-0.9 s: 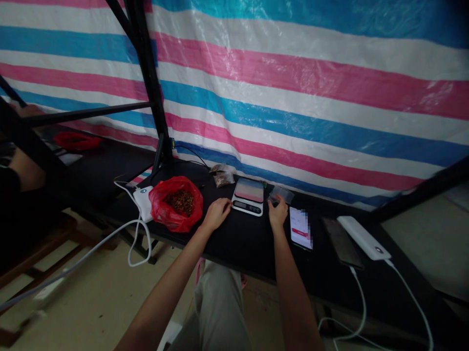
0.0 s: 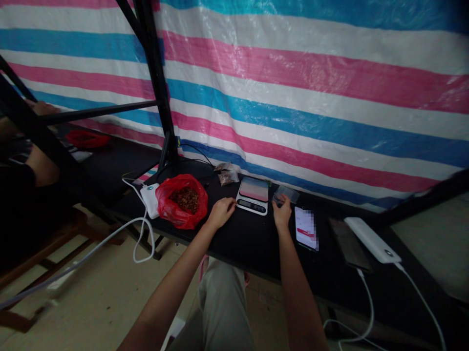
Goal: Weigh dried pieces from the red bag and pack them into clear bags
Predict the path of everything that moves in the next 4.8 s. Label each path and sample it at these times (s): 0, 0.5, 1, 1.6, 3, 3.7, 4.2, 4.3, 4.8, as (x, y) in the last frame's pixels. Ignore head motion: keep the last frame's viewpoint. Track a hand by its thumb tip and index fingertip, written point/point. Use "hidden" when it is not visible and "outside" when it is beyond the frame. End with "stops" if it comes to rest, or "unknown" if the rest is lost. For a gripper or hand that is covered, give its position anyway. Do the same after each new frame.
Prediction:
small clear plastic cup: (278, 200) (276, 194) (272, 191) (217, 193) (192, 199) (193, 199) (200, 196) (209, 195) (283, 210)
left hand: (234, 205)/(237, 205) (234, 204)/(237, 205) (199, 223)/(204, 218) (172, 202)/(156, 189) (177, 194)/(176, 194) (172, 195)/(172, 196) (174, 196)/(164, 188) (178, 199)/(167, 187) (234, 205)/(240, 201)
right hand: (274, 201)/(280, 194) (271, 196)/(278, 188) (269, 195)/(276, 186) (220, 198)/(217, 187) (196, 201)/(192, 195) (191, 203)/(190, 194) (199, 201)/(200, 191) (208, 199)/(209, 189) (276, 210)/(281, 204)

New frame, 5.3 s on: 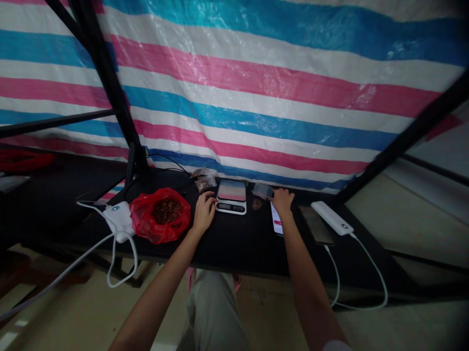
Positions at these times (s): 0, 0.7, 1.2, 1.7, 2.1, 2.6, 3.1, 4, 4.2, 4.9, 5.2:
small clear zip bag: (265, 192) (237, 181) (216, 190) (209, 194) (209, 198) (210, 203) (217, 200) (212, 205) (222, 207) (218, 208) (217, 205)
left hand: (213, 205)/(218, 203) (218, 204)/(215, 198) (217, 202)/(217, 204) (217, 204)/(217, 206) (217, 205)/(217, 210) (221, 207)/(223, 208) (219, 207)/(219, 209) (223, 217)/(229, 203) (227, 217)/(228, 200) (223, 212)/(222, 195) (224, 211)/(220, 195)
right hand: (273, 197)/(274, 191) (240, 193)/(237, 188) (222, 205)/(217, 201) (220, 205)/(217, 202) (220, 206)/(217, 204) (224, 206)/(221, 204) (226, 204)/(224, 203) (228, 203)/(225, 206) (226, 205)/(223, 204) (220, 206)/(219, 204) (222, 205)/(221, 204)

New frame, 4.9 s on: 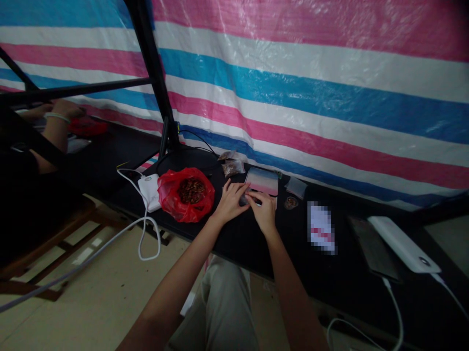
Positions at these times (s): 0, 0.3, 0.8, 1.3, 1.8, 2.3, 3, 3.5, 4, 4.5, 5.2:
small clear plastic cup: (291, 202) (291, 202) (284, 199) (291, 200) (262, 190) (251, 191) (293, 205) (208, 187) (196, 183) (199, 186) (212, 181)
small clear zip bag: (244, 197) (244, 193) (243, 194) (246, 195) (246, 194) (243, 193) (266, 182) (262, 181) stops
left hand: (249, 202)/(251, 184) (250, 202)/(249, 183) (251, 201)/(247, 185) (254, 202)/(249, 187) (255, 202)/(250, 187) (254, 201)/(249, 187) (273, 189)/(273, 173) (165, 212)/(162, 205) (188, 200)/(179, 194) (176, 193)/(181, 187) (174, 202)/(155, 196)
right hand: (247, 196)/(246, 193) (249, 194)/(248, 193) (281, 197)/(281, 188) (283, 201)/(287, 195) (261, 193)/(257, 184) (256, 192)/(249, 187) (293, 209)/(294, 197) (209, 187)/(206, 181) (196, 181)/(193, 179) (196, 186)/(191, 183) (207, 186)/(207, 176)

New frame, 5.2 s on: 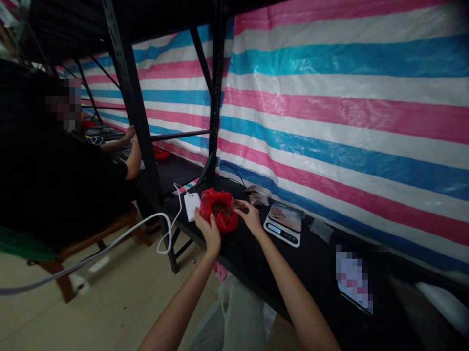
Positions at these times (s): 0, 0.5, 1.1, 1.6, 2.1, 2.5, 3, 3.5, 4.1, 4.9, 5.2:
small clear plastic cup: (240, 207) (311, 221) (310, 223) (310, 219) (303, 209) (289, 204) (315, 217) (283, 212) (227, 211) stops
left hand: (211, 215)/(198, 207) (294, 225)/(295, 206) (291, 223)/(293, 212) (295, 222)/(296, 211) (298, 219)/(297, 208) (295, 214)/(292, 206) (300, 215)/(300, 204) (240, 214)/(238, 203) (219, 237)/(223, 224) (217, 223)/(207, 210) (218, 226)/(207, 213)
right hand: (236, 208)/(237, 201) (309, 221)/(311, 215) (305, 223)/(306, 216) (308, 221)/(307, 212) (303, 213)/(301, 207) (293, 204)/(293, 202) (321, 220)/(316, 212) (283, 214)/(282, 205) (232, 212)/(226, 210) (224, 218)/(219, 211) (223, 216)/(222, 207)

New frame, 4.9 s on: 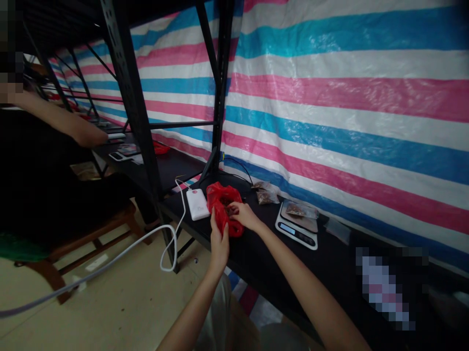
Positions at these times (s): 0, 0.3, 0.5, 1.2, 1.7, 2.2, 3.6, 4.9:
small clear plastic cup: (232, 210) (233, 207) (252, 202) (332, 209) (326, 208) (322, 205) (336, 210) (332, 225)
left hand: (225, 222)/(213, 207) (226, 226)/(213, 211) (233, 236)/(220, 218) (312, 219)/(313, 203) (315, 214)/(312, 206) (317, 213)/(312, 202) (285, 198)/(286, 193) (285, 204)/(286, 204)
right hand: (231, 216)/(226, 208) (230, 214)/(230, 204) (249, 208)/(249, 197) (332, 211)/(333, 204) (323, 207)/(326, 202) (329, 207)/(325, 194) (342, 213)/(342, 209) (329, 229)/(335, 227)

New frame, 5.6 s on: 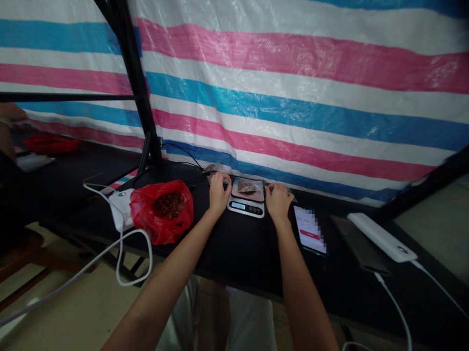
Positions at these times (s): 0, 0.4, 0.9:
right hand: (269, 187)/(268, 188) (261, 188)/(261, 188) (249, 187)/(248, 186)

